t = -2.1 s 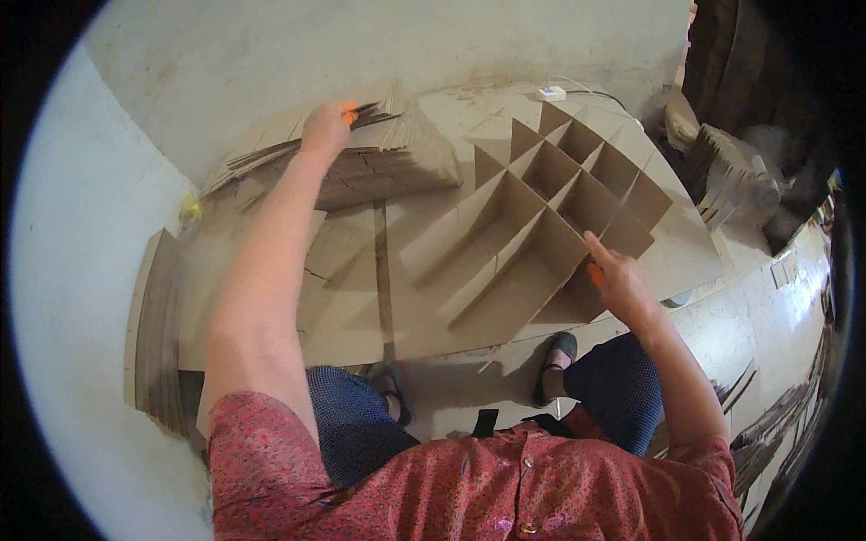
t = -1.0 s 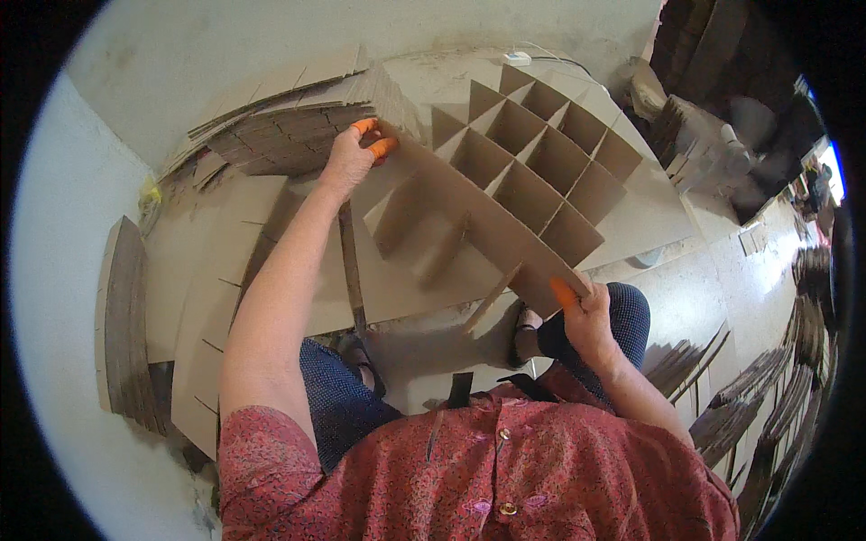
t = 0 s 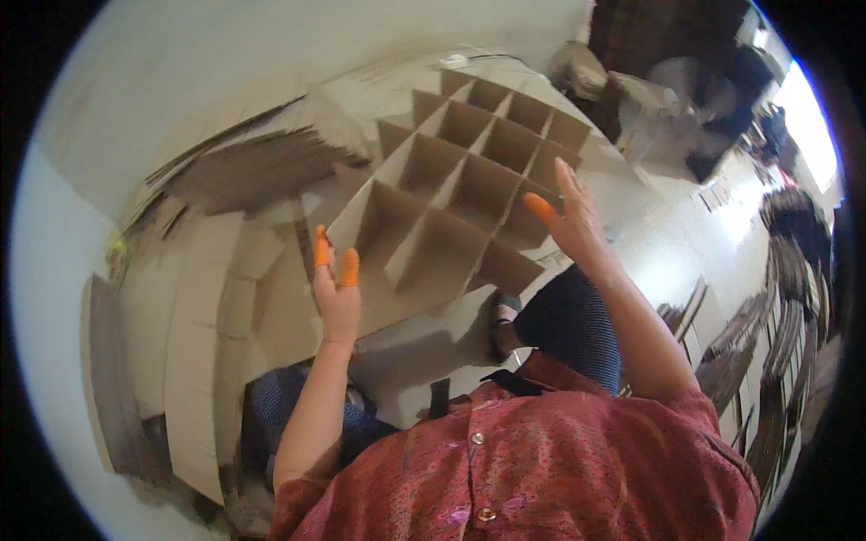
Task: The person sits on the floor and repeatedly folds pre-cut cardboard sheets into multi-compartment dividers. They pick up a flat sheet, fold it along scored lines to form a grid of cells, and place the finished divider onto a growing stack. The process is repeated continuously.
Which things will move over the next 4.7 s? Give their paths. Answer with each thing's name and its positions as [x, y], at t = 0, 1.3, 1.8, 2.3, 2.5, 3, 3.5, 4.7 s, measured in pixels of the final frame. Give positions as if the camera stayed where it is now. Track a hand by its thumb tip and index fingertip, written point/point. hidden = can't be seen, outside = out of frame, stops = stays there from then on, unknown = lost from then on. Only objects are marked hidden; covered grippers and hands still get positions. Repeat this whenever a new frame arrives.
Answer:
stack of short cardboard strips: [254, 165] [254, 165] [254, 165] [254, 165] [254, 165] [270, 151] [281, 148] [231, 165]
left hand: [356, 250]/[334, 229] [351, 292]/[348, 274] [205, 228]/[195, 225] [185, 210]/[191, 220] [183, 211]/[189, 226] [210, 196]/[212, 217] [206, 186]/[217, 197] [407, 268]/[420, 230]
right hand: [531, 204]/[549, 171] [645, 387]/[652, 387] [656, 342]/[672, 325] [412, 167]/[417, 160] [382, 146]/[381, 153] [391, 134]/[382, 149] [403, 143]/[393, 155] [483, 254]/[462, 242]

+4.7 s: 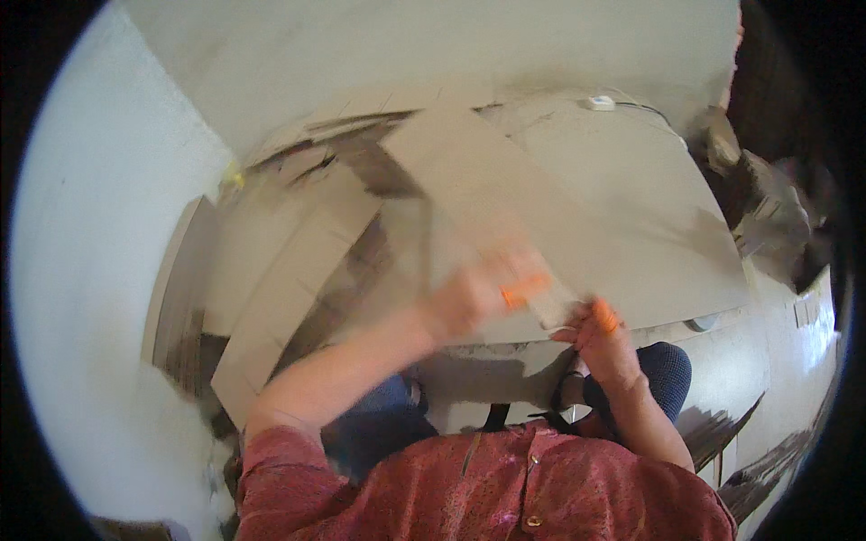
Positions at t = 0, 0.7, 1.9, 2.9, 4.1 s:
short slotted cardboard strip: [487, 203] [506, 278] [501, 287] [502, 286] [518, 305]
long slotted cardboard strip: [291, 291] [300, 292] [477, 418] [505, 404] [512, 412]
long slotted cardboard strip: hidden hidden [284, 280] [453, 376] [452, 368]
long slotted cardboard strip: hidden hidden hidden [280, 298] [407, 368]
left hand: [511, 300]/[534, 269] [323, 261]/[310, 268] [345, 257]/[337, 253] [329, 266]/[309, 256] [466, 282]/[450, 288]
right hand: [581, 309]/[567, 291] [582, 353]/[577, 346] [547, 303]/[546, 286] [558, 321]/[537, 275] [573, 332]/[547, 293]

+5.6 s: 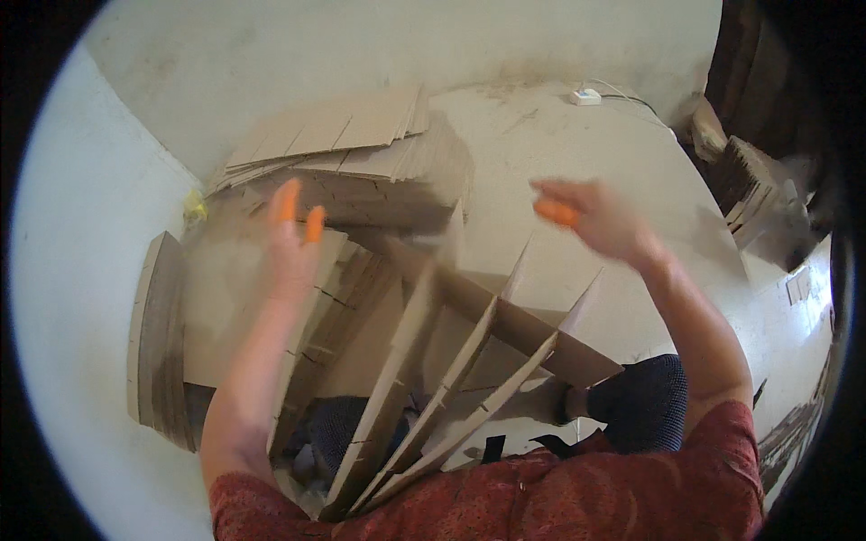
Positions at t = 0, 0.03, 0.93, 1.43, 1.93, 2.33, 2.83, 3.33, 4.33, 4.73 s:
short slotted cardboard strip: [503, 318] [503, 318] [629, 242] [672, 274] [748, 343] stops
long slotted cardboard strip: [474, 419] [474, 419] [546, 384] [581, 437] stops
long slotted cardboard strip: [444, 390] [444, 390] [537, 336] [628, 426] stops
long slotted cardboard strip: [392, 372] [392, 372] [518, 318] [581, 312] [581, 312] [509, 340] [511, 347] [619, 361] [537, 346] [513, 367]
short slotted cardboard strip: [332, 128] [332, 128] [347, 119] [644, 213] [647, 271] [650, 285] [645, 300] [631, 280] [630, 313] [612, 309]
left hand: [318, 211]/[297, 183] [326, 204]/[306, 173] [344, 117]/[348, 108] [559, 360]/[571, 320] [451, 336]/[454, 317] [431, 319]/[427, 301] [432, 323]/[429, 306] [555, 339]/[555, 301] [515, 271]/[500, 268] [497, 251]/[485, 243]
right hand: [537, 202]/[529, 178] [540, 235]/[531, 204] [665, 248]/[663, 225] [715, 296]/[704, 274] [712, 342]/[707, 330] [706, 359]/[700, 346] [694, 361]/[693, 351] [670, 353]/[671, 346] [664, 379]/[676, 343] [661, 356]/[659, 323]

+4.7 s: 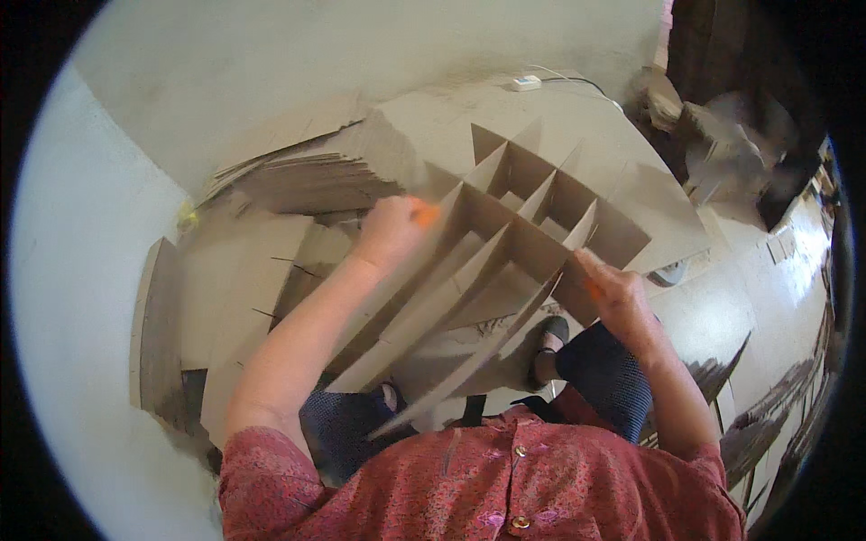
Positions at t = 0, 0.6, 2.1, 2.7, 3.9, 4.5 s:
long slotted cardboard strip: [453, 291] [453, 291] [433, 284] [421, 280] stops
long slotted cardboard strip: [406, 264] [372, 251] [372, 251] [383, 268] [397, 244] [397, 244]
short slotted cardboard strip: [514, 237] [501, 209] stops
short slotted cardboard strip: [291, 133] [293, 132] [457, 245] [473, 244] [464, 238] [464, 238]
short slotted cardboard strip: hidden hidden [289, 137] [289, 137] [293, 152] [423, 245]
left hand: [425, 212]/[417, 208] [324, 131]/[327, 123] [424, 278]/[416, 265] [405, 256]/[409, 222] [316, 161]/[318, 148] [367, 321]/[369, 307]
right hand: [590, 287]/[577, 253] [574, 223]/[571, 192] [561, 298]/[541, 257] [576, 293]/[556, 253] [508, 271]/[511, 237] [536, 318]/[530, 306]

